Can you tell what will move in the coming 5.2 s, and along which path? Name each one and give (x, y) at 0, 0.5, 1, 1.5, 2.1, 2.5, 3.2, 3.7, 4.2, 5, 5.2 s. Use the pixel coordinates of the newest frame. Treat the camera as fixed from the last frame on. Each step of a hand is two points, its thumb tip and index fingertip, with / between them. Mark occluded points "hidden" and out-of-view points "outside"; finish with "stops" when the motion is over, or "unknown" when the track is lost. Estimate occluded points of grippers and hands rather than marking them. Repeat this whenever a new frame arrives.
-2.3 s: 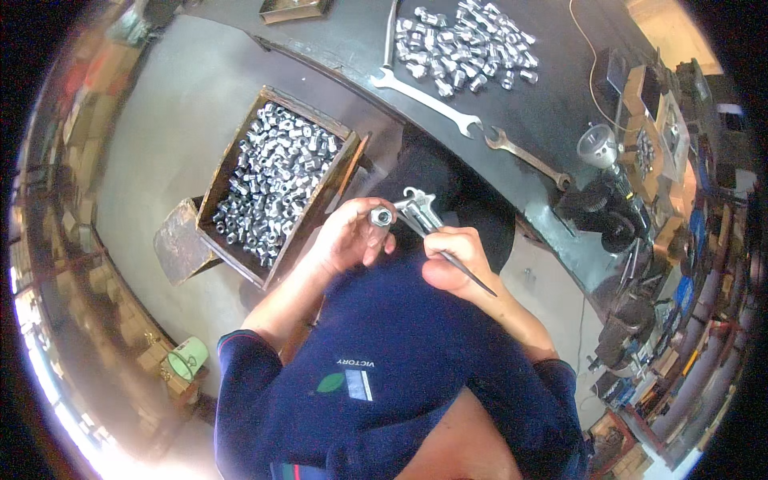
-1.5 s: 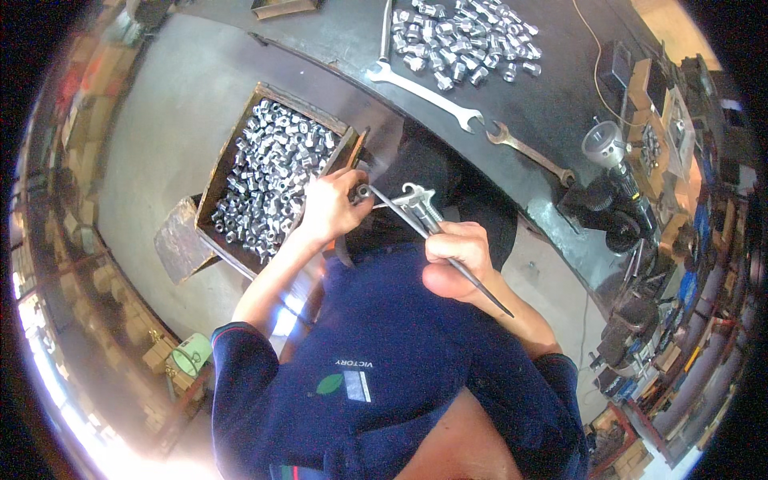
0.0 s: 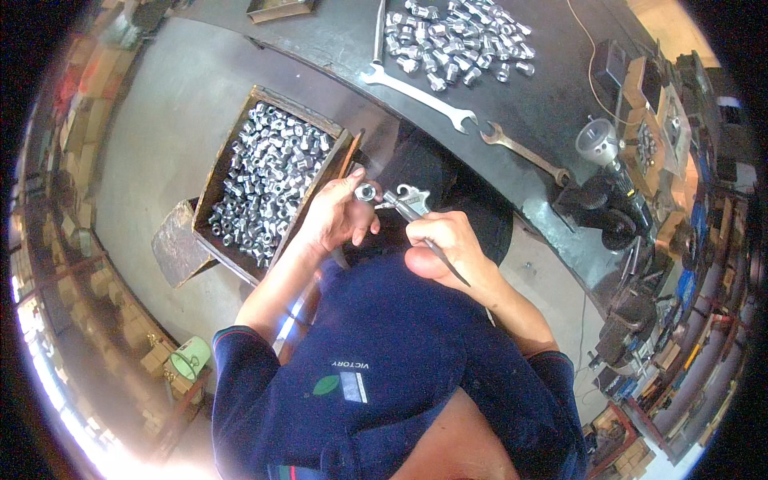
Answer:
silver hex metal fitting: (366, 192) (377, 197) (429, 77) hidden hidden hidden hidden hidden hidden hidden hidden
silver hex metal fitting: hidden hidden hidden hidden hidden (246, 187) (279, 179) (375, 187) (388, 185) (395, 184) (385, 189)
long thin metal file: (432, 246) (423, 243) (453, 236) (464, 223) (454, 223) (451, 221) (452, 228) (446, 238) (434, 234) (448, 238) (451, 238)
short cylindrical metal tool: (406, 209) (399, 217) (434, 205) (448, 188) (439, 200) (445, 196) (431, 200) (414, 202) (407, 208) (421, 209) (415, 193)
left hand: (354, 166)/(377, 195) (387, 194)/(390, 193) (432, 77)/(426, 78) (444, 103)/(453, 85) (420, 139)/(437, 132) (252, 190)/(248, 181) (288, 185)/(283, 179) (357, 160)/(385, 185) (398, 192)/(398, 185) (420, 198)/(418, 190) (402, 203)/(403, 174)
right hand: (407, 261)/(427, 248) (400, 260)/(415, 253) (434, 253)/(451, 250) (443, 240)/(463, 238) (442, 235)/(460, 242) (449, 237)/(464, 239) (437, 245)/(452, 242) (420, 252)/(439, 244) (413, 250)/(431, 244) (419, 247)/(435, 243) (422, 244)/(437, 241)

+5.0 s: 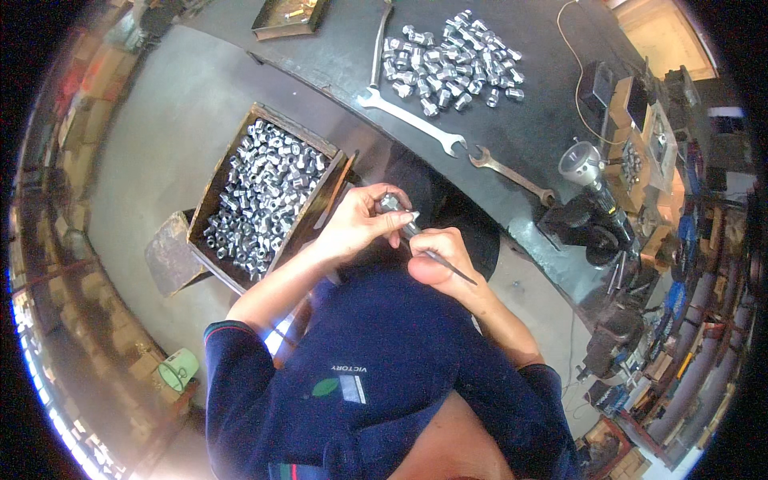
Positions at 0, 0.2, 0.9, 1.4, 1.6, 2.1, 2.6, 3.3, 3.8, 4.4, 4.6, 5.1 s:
silver hex metal fitting: (388, 204) (377, 209) (362, 184) (366, 193) (370, 203) (411, 157) (405, 85) hidden hidden hidden hidden hidden
silver hex metal fitting: hidden hidden hidden hidden hidden hidden hidden hidden hidden (347, 199) (366, 204) (372, 213)
long thin metal file: (437, 257) (440, 256) (461, 256) (456, 250) (462, 242) (461, 243) (475, 238) (453, 243) (458, 246) (428, 258) (431, 259) (426, 255)
short cylindrical metal tool: (412, 229) (406, 213) (445, 218) (447, 212) (445, 205) (468, 228) (495, 217) (462, 216) (462, 218) (409, 228) (404, 226) (395, 226)
left hand: (410, 218)/(409, 210) (393, 223)/(394, 195) (369, 192)/(369, 174) (366, 201)/(370, 181) (372, 207)/(377, 190) (409, 165)/(412, 148) (409, 97)/(409, 75) (245, 202)/(235, 205) (247, 219)/(245, 210) (351, 213)/(353, 193) (372, 219)/(375, 197) (383, 228)/(388, 201)
right hand: (409, 265)/(425, 261) (411, 262)/(426, 259) (435, 269)/(458, 264) (437, 267)/(461, 266) (440, 259)/(460, 260) (444, 266)/(469, 269) (469, 242)/(483, 260) (443, 245)/(460, 261) (448, 251)/(461, 263) (408, 273)/(426, 267) stops

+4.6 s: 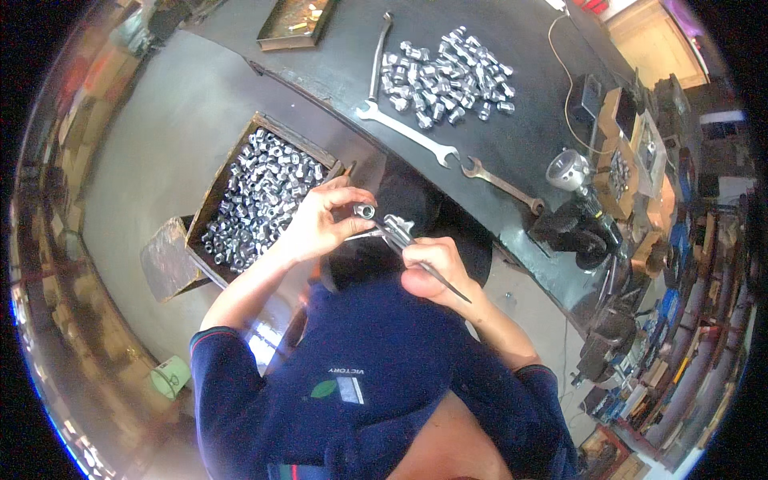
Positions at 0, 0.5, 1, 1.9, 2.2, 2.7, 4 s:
silver hex metal fitting: (364, 211) (369, 220) (351, 200) (429, 110) hidden hidden hidden
silver hex metal fitting: hidden hidden hidden hidden hidden (263, 229) (376, 223)
long thin metal file: (425, 265) (421, 261) (454, 257) (455, 261) (452, 260) (432, 258) (415, 271)
short cylindrical metal tool: (400, 233) (391, 233) (451, 226) (458, 234) (458, 232) (432, 229) (392, 245)
left hand: (369, 226)/(372, 205) (380, 234)/(385, 208) (354, 206)/(355, 186) (420, 125)/(423, 111) (391, 96)/(392, 75) (268, 234)/(260, 223) (386, 223)/(384, 221)
right hand: (404, 277)/(418, 271) (405, 279)/(418, 270) (443, 286)/(459, 277) (436, 272)/(458, 278) (437, 269)/(450, 275) (418, 269)/(434, 272) (399, 285)/(414, 277)

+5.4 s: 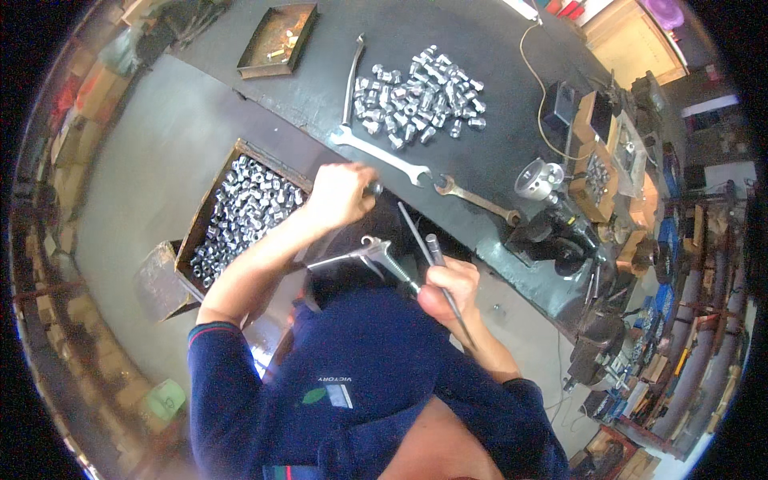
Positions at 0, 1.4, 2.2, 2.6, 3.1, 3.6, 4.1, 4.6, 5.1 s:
silver hex metal fitting: hidden hidden hidden (253, 238) (267, 191) (312, 219) (358, 227) (341, 215) (343, 217)
long thin metal file: (436, 271) (386, 273) (404, 278) (398, 272) (355, 246) (370, 256) (397, 269) (443, 273) (430, 267)
short cylindrical metal tool: (434, 251) hidden (387, 249) (377, 240) (338, 219) (338, 230) (375, 247) (423, 240) (427, 235)
left hand: (370, 197)/(373, 178) (260, 254)/(249, 239) (267, 256)/(257, 255) (260, 242)/(256, 241) (254, 190)/(271, 179) (310, 210)/(315, 209) (369, 236)/(371, 223) (347, 224)/(351, 207) (344, 223)/(349, 204)
right hand: (418, 288)/(438, 291) (371, 282)/(379, 282) (388, 289)/(399, 290) (379, 281)/(390, 281) (346, 264)/(357, 262) (352, 271)/(367, 262) (378, 282)/(396, 280) (421, 286)/(437, 289) (417, 290)/(437, 288)

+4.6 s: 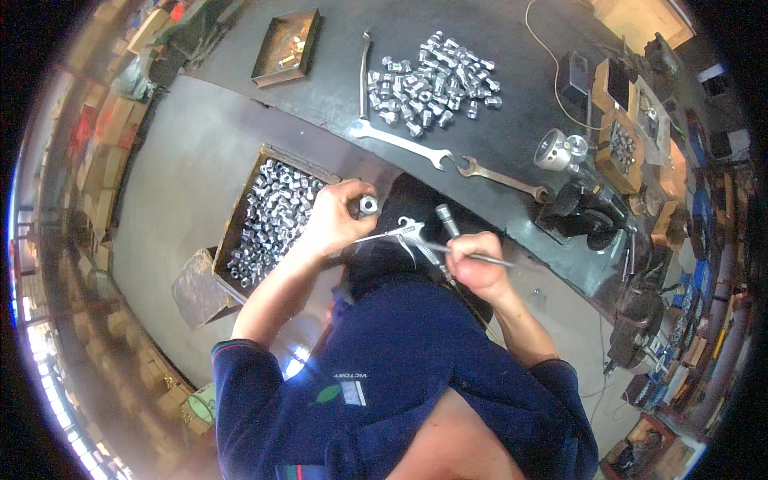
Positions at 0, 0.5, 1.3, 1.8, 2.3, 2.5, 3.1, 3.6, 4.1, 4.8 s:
silver hex metal fitting: (366, 206) (368, 208) (414, 91) hidden hidden hidden hidden hidden hidden hidden
long thin metal file: (470, 254) (454, 249) (474, 261) (444, 245) (370, 203) (346, 221) (357, 235) (330, 238) (326, 254) (322, 256)
short cylindrical metal tool: (448, 222) (449, 217) (466, 226) (404, 220) (371, 243) (360, 250) (341, 279) (338, 272) (336, 278) (329, 295)
silver air blow gun with hose: (410, 233) (410, 233) (410, 233) (410, 232) (410, 232) (396, 229) (386, 225) (399, 231) (408, 230) (412, 227)
left hand: (372, 215)/(375, 197) (371, 214)/(373, 195) (411, 106)/(414, 83) (411, 229)/(420, 222) (387, 215)/(394, 229) (349, 217)/(355, 231) (357, 229)/(362, 243) (330, 229)/(333, 244) (327, 241)/(333, 255) (310, 264)/(318, 276)
right hand: (448, 268)/(467, 271) (442, 271)/(465, 269) (455, 273)/(471, 271) (413, 261)/(425, 260) (456, 285)/(453, 261) (477, 339)/(476, 338) (446, 378)/(446, 361) (463, 375)/(463, 370) (487, 348)/(499, 360) (441, 280)/(449, 284)

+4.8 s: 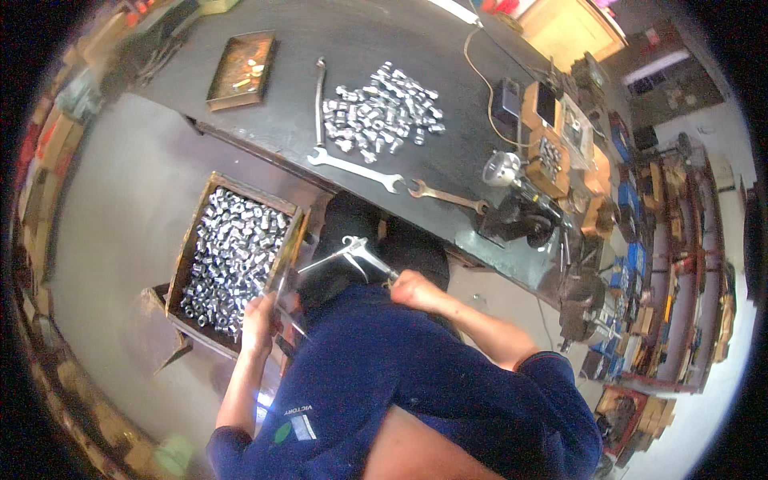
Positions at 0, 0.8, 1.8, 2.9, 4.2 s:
long thin metal file: (281, 286) (329, 230) (353, 286) (355, 300) (324, 315)
short cylindrical metal tool: (293, 324) (343, 270) (342, 305) (349, 280) (289, 298)
left hand: (270, 294)/(279, 306) (319, 237)/(330, 248) (332, 294)/(341, 297) (272, 277)/(279, 265) (251, 275)/(267, 285)
right hand: (397, 296)/(405, 298) (382, 268)/(357, 256) (358, 320)/(322, 296) (363, 304)/(376, 308) (312, 326)/(321, 324)

